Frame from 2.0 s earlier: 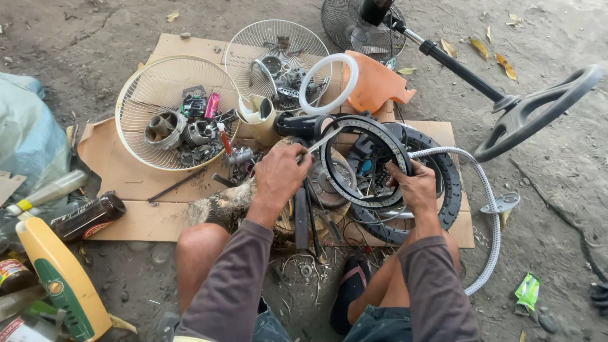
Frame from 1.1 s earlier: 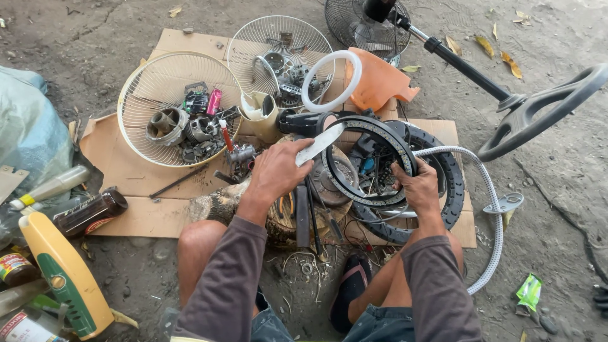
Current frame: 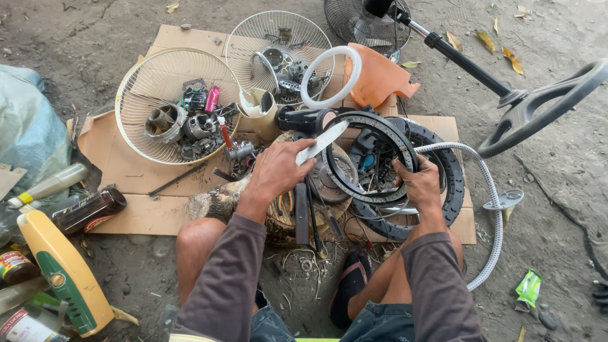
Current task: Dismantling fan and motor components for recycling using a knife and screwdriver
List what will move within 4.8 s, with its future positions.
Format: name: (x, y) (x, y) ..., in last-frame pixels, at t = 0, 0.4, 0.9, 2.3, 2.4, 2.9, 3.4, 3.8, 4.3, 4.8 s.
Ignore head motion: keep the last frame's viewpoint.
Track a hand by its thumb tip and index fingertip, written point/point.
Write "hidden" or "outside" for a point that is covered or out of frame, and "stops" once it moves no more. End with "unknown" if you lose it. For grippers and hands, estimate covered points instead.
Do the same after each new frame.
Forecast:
steel kitchen knife: (318, 143) (317, 145) (364, 164) (374, 180) (377, 179) (380, 180) (379, 180) (378, 178) (361, 175) (354, 173)
black plastic ring housing: (370, 158) (369, 157) (373, 157) (375, 153) (376, 149) (377, 147) (377, 152) (372, 155) (365, 160) (362, 159)
left hand: (311, 161)/(314, 142) (309, 159)/(313, 141) (350, 180)/(358, 164) (353, 199)/(367, 177) (354, 199)/(369, 177) (357, 200)/(374, 178) (361, 194)/(376, 177) (362, 188)/(371, 175) (345, 183)/(347, 180) (340, 190)/(344, 168)
right hand: (392, 162)/(396, 163) (393, 163)/(395, 164) (396, 156)/(400, 156) (401, 156)/(410, 156) (405, 154)/(413, 155) (408, 152)/(415, 155) (405, 155)/(411, 159) (399, 159)/(406, 161) (388, 168)/(391, 160) (399, 165)/(397, 153)

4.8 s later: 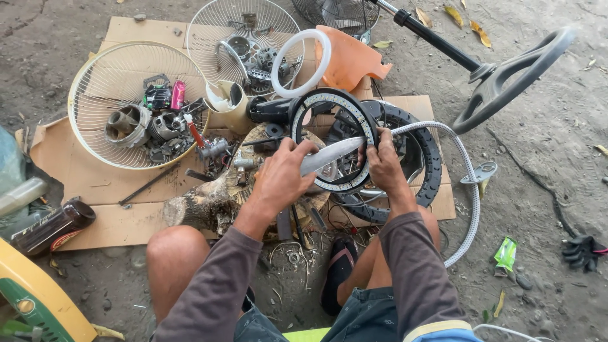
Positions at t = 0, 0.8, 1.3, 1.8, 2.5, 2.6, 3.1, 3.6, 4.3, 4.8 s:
left hand: (313, 175)/(314, 152) (312, 176)/(306, 147) (301, 158)/(303, 156) (308, 166)/(304, 158) (313, 172)/(307, 155) (307, 161)/(305, 162) (310, 159)/(306, 156) (310, 168)/(304, 148) (315, 170)/(304, 142) (298, 150)/(299, 151)

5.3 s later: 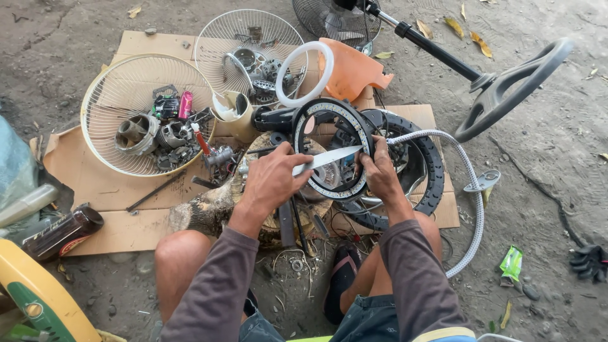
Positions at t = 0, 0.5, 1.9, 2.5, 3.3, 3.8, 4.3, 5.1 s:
steel kitchen knife: (323, 160) (322, 163) (319, 159) (324, 160) (313, 156) (314, 166) (329, 176) (337, 178)
black plastic ring housing: (333, 149) (333, 148) (328, 151) (332, 152) (345, 166) (335, 163) (339, 158) (345, 162)
white circular LED strip: (332, 150) (332, 150) (326, 153) (331, 152) (344, 168) (334, 164) (338, 159) (345, 163)
left hand: (307, 170)/(310, 162) (315, 176)/(315, 154) (304, 165)/(306, 154) (306, 169)/(305, 169) (297, 184)/(308, 156) (298, 200)/(309, 172) (315, 201)/(321, 180) (322, 201)/(330, 181)
right hand: (363, 154)/(362, 140) (364, 151)/(363, 137) (360, 154)/(356, 138) (357, 154)/(356, 139) (367, 160)/(375, 142) (363, 177)/(372, 148) (370, 179)/(379, 140) (373, 164)/(379, 136)

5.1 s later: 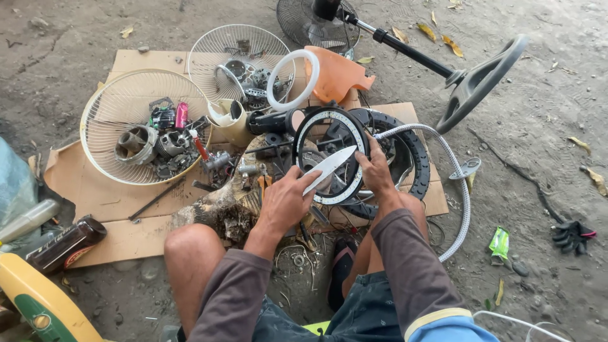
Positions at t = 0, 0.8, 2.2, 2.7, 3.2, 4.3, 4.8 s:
steel kitchen knife: (324, 169) (321, 170) (314, 176) (312, 167) (313, 169) (310, 169) (315, 171)
left hand: (312, 192)/(318, 172) (306, 191)/(316, 176) (311, 193)/(297, 165) (298, 173)/(297, 174) (301, 185)/(300, 171) (304, 183)/(293, 161) (302, 176)/(300, 177)
right hand: (356, 155)/(359, 129) (350, 156)/(354, 137) (348, 156)/(348, 137) stops

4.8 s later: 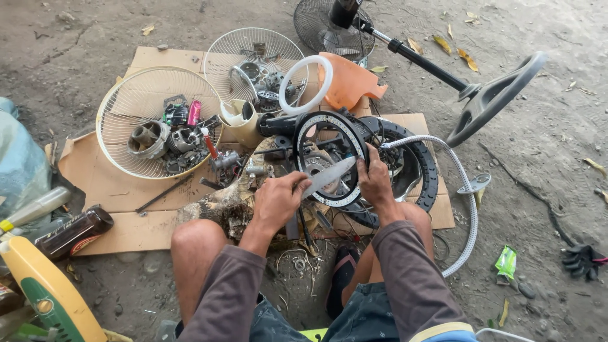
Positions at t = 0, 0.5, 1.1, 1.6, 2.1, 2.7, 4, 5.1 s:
steel kitchen knife: (323, 178) (321, 173) (322, 175) (320, 178) (318, 178) (320, 178) (321, 179) (306, 167)
left hand: (310, 182)/(308, 182) (304, 180)/(302, 183) (306, 181)/(302, 186) (310, 195)/(303, 180) (312, 194)/(303, 168) (309, 188)/(307, 175) (313, 189)/(309, 175) (305, 175)/(307, 166)

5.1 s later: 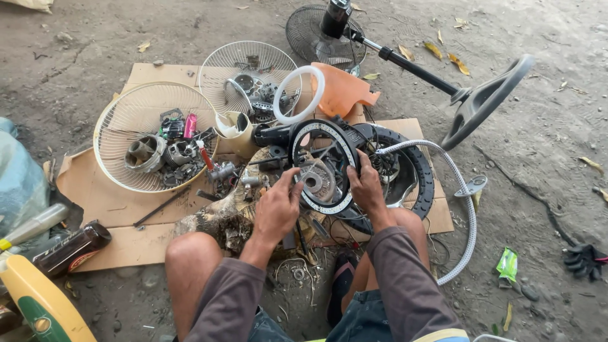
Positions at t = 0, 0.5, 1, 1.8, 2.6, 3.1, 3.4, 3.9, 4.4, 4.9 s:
steel kitchen knife: (300, 174) (320, 184) (320, 163) (271, 142) (274, 140) (278, 147) (238, 154) (227, 141) (153, 142) (132, 152)
black plastic ring housing: (324, 167) (325, 167) (326, 156) (335, 142) (324, 152) (319, 154) (344, 143) (339, 146) (358, 130) (366, 128)
white circular LED strip: (323, 168) (324, 168) (326, 157) (335, 143) (324, 153) (319, 155) (332, 162) (329, 170) (327, 170) (286, 166)
left hand: (299, 182)/(301, 173) (304, 201)/(314, 189) (315, 197)/(313, 195) (271, 165)/(271, 154) (266, 165)/(263, 134) (278, 166)/(269, 157) (253, 157)/(257, 152) (244, 156)/(252, 157) (187, 152)/(194, 149) (170, 156)/(169, 153)
right hand: (348, 168)/(351, 149) (346, 168)/(351, 150) (386, 154)/(367, 149) (407, 158)/(377, 151) (397, 157)/(365, 153) (385, 156)/(357, 154) (402, 155)/(378, 151) (409, 159)/(379, 154) (427, 161)/(397, 149) (431, 166)/(404, 151)

